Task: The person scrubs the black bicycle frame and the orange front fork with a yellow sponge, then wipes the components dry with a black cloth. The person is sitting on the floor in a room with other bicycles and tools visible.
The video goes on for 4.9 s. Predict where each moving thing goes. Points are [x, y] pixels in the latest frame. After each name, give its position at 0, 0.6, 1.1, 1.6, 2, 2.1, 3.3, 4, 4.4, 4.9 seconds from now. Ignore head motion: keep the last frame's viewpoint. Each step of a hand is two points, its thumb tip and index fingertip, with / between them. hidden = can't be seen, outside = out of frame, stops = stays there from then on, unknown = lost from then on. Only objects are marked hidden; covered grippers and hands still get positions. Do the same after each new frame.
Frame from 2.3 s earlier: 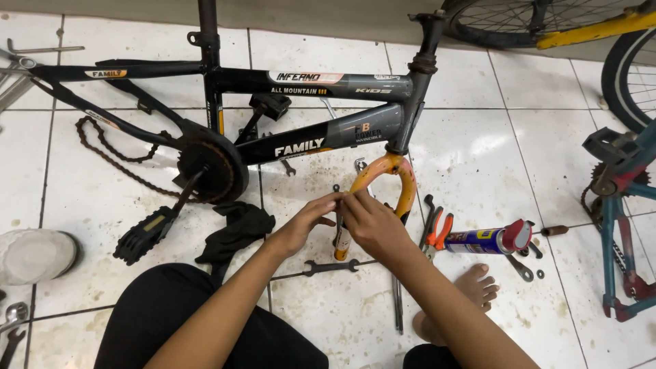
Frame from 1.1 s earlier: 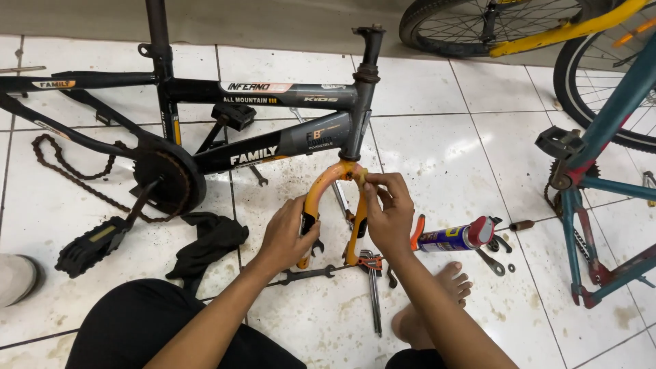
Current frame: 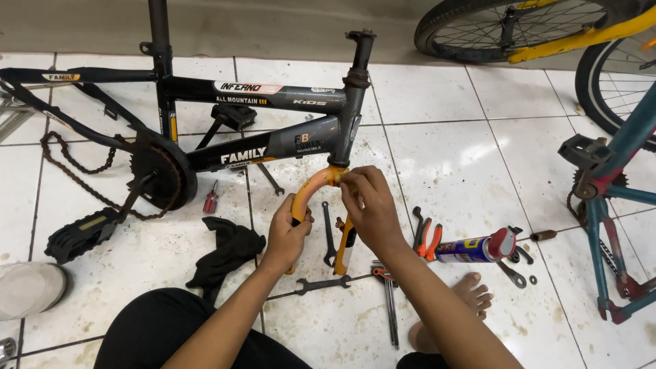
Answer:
yellow sponge: [339, 176] [335, 176] [346, 192] [353, 181] [349, 173] [349, 173] [363, 185] [365, 202] [365, 196] [364, 189]
right hand: [343, 184]/[341, 181] [335, 182]/[334, 177] [347, 201]/[343, 198] [352, 189]/[352, 188] [349, 184]/[348, 181] [350, 183]/[350, 183] [361, 191]/[362, 191] [362, 209]/[365, 212] [347, 181]/[349, 183] [366, 182]/[362, 182]

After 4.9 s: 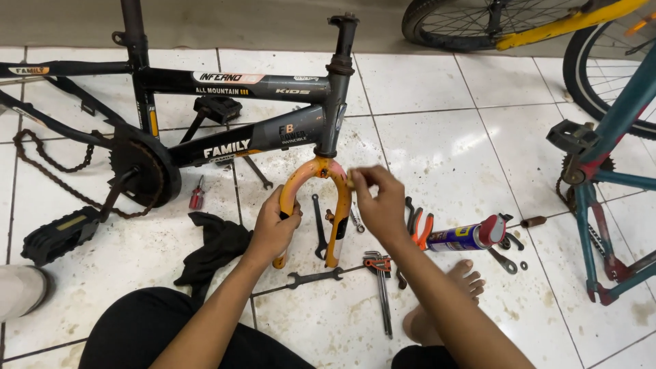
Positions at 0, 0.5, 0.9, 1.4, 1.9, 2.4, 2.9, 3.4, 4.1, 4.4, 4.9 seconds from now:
yellow sponge: [351, 180] [347, 178] [333, 204] [329, 218] [331, 223] [333, 228] [335, 233] [344, 230] [347, 220] [347, 241] [349, 220]
right hand: [353, 173]/[349, 173] [347, 190]/[345, 183] [334, 212]/[327, 210] [332, 229]/[331, 231] [338, 226]/[335, 225] [340, 242]/[337, 242] [338, 242]/[339, 244] [342, 235]/[347, 238] [352, 219]/[351, 217] [348, 233]/[346, 231] [347, 232]/[344, 232]

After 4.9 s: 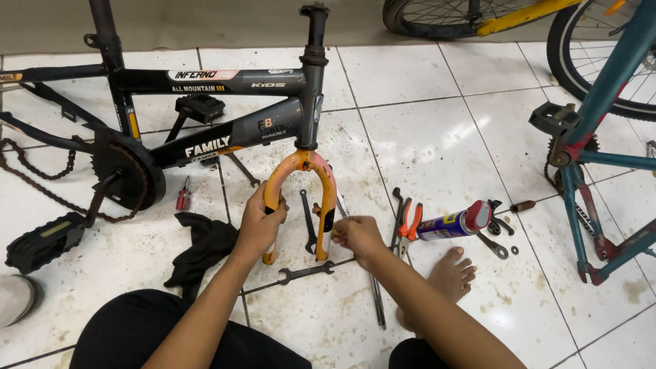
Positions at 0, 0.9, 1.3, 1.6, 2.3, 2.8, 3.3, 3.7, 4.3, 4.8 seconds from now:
yellow sponge: [336, 214] [336, 167] [325, 157] [328, 159] [333, 165] [330, 164] [341, 175] [340, 174] [330, 165] [344, 206]
left hand: [282, 216]/[283, 203] [283, 215]/[285, 203] [282, 215]/[285, 204] [280, 214]/[283, 203] [280, 213]/[284, 201] [278, 217]/[285, 201] [281, 214]/[284, 202] [282, 212]/[284, 203] [285, 209]/[285, 205] [290, 203]/[296, 206]
right hand: [336, 226]/[334, 226] [340, 172]/[335, 166] [329, 162]/[324, 156] [343, 193]/[337, 188] [338, 171]/[335, 168] [338, 171]/[332, 164] [348, 176]/[336, 169] [341, 175]/[332, 165] [338, 174]/[331, 164] [352, 211]/[340, 194]

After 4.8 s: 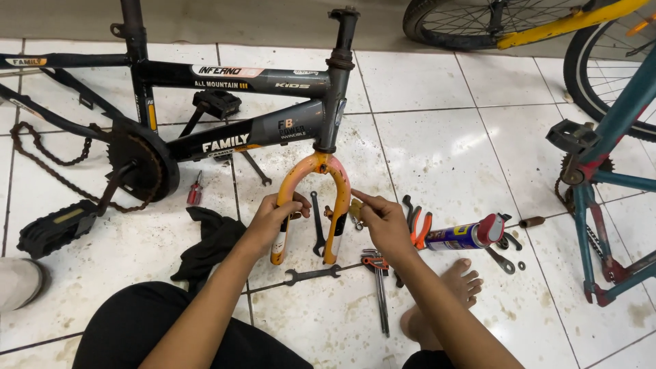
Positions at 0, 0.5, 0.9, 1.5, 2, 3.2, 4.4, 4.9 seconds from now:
yellow sponge: [356, 208] [347, 221] [337, 215] [356, 192] hidden [349, 213] [70, 280] [8, 287]
orange bicycle front fork: [315, 182] [316, 185] [317, 193] [323, 198] [326, 197] [312, 185] [290, 207] [290, 207]
left hand: [303, 202]/[309, 206] [300, 207]/[300, 223] [320, 212]/[317, 227] [331, 222]/[331, 228] [334, 250]/[321, 229] [296, 192]/[293, 199] [2, 299]/outside outside
right hand: [364, 213]/[352, 196] [358, 210]/[340, 208] [344, 200]/[334, 198] [366, 176]/[352, 180] [320, 190]/[325, 196] [322, 209]/[334, 222] [47, 301]/[64, 276] [47, 278]/[42, 257]

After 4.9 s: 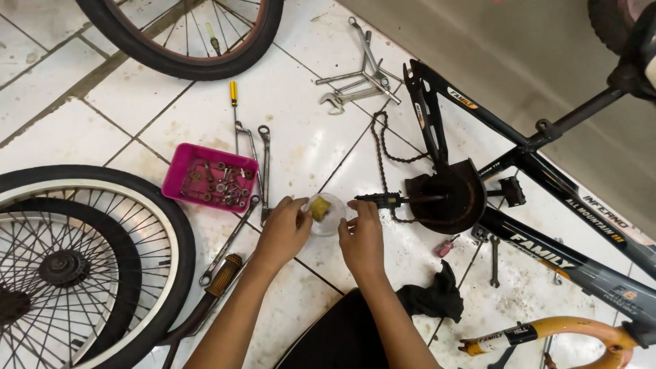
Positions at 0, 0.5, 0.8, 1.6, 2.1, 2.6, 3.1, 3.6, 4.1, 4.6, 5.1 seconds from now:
black cloth: [435, 297] [435, 297] [417, 288] [593, 331] [549, 318] [522, 314] [540, 313] [535, 307] [507, 315] [494, 333] [475, 327]
orange bicycle front fork: [569, 338] [569, 338] [569, 338] [569, 338] [576, 331] [570, 326] [589, 329] [595, 331] [589, 331] [602, 335] [598, 330]
left hand: [309, 214]/[307, 203] [321, 216]/[308, 210] [398, 259]/[395, 250] [511, 278]/[502, 261] [507, 259]/[497, 272] [495, 263]/[479, 275] [513, 280]/[483, 287] [529, 279]/[482, 276] [514, 264]/[480, 265] [538, 278]/[515, 284] [527, 289]/[531, 288]
right hand: [343, 222]/[348, 206] [372, 241]/[371, 229] [412, 274]/[442, 262] [592, 344]/[632, 339] [525, 316]/[536, 301] [504, 306]/[509, 295] [516, 307]/[531, 292] [516, 309]/[537, 291] [498, 315]/[506, 301] [495, 341]/[485, 319] [451, 341]/[461, 325]

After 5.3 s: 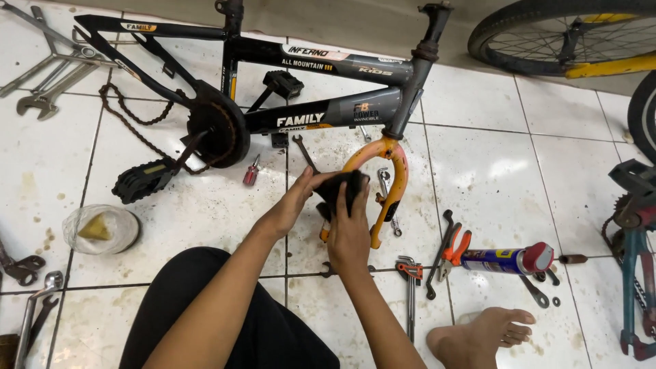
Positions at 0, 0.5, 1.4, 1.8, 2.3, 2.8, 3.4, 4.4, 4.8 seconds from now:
black cloth: [341, 192] [329, 216] [323, 233] [322, 227] [321, 238] [348, 225] [394, 225] [404, 170] [394, 198]
left hand: [308, 163]/[341, 169] [311, 164]/[342, 169] [337, 187]/[342, 181] [338, 185]/[342, 180] [339, 184]/[343, 180] [339, 185]/[343, 181] [358, 185]/[347, 168] [351, 187]/[351, 170] [351, 187]/[351, 171]
right hand: [338, 214]/[342, 182] [332, 239]/[343, 208] [314, 240]/[334, 223] [319, 229]/[335, 208] [317, 250]/[333, 214] [329, 240]/[329, 216] [409, 231]/[411, 213] [397, 193]/[397, 171] [394, 222]/[396, 201]

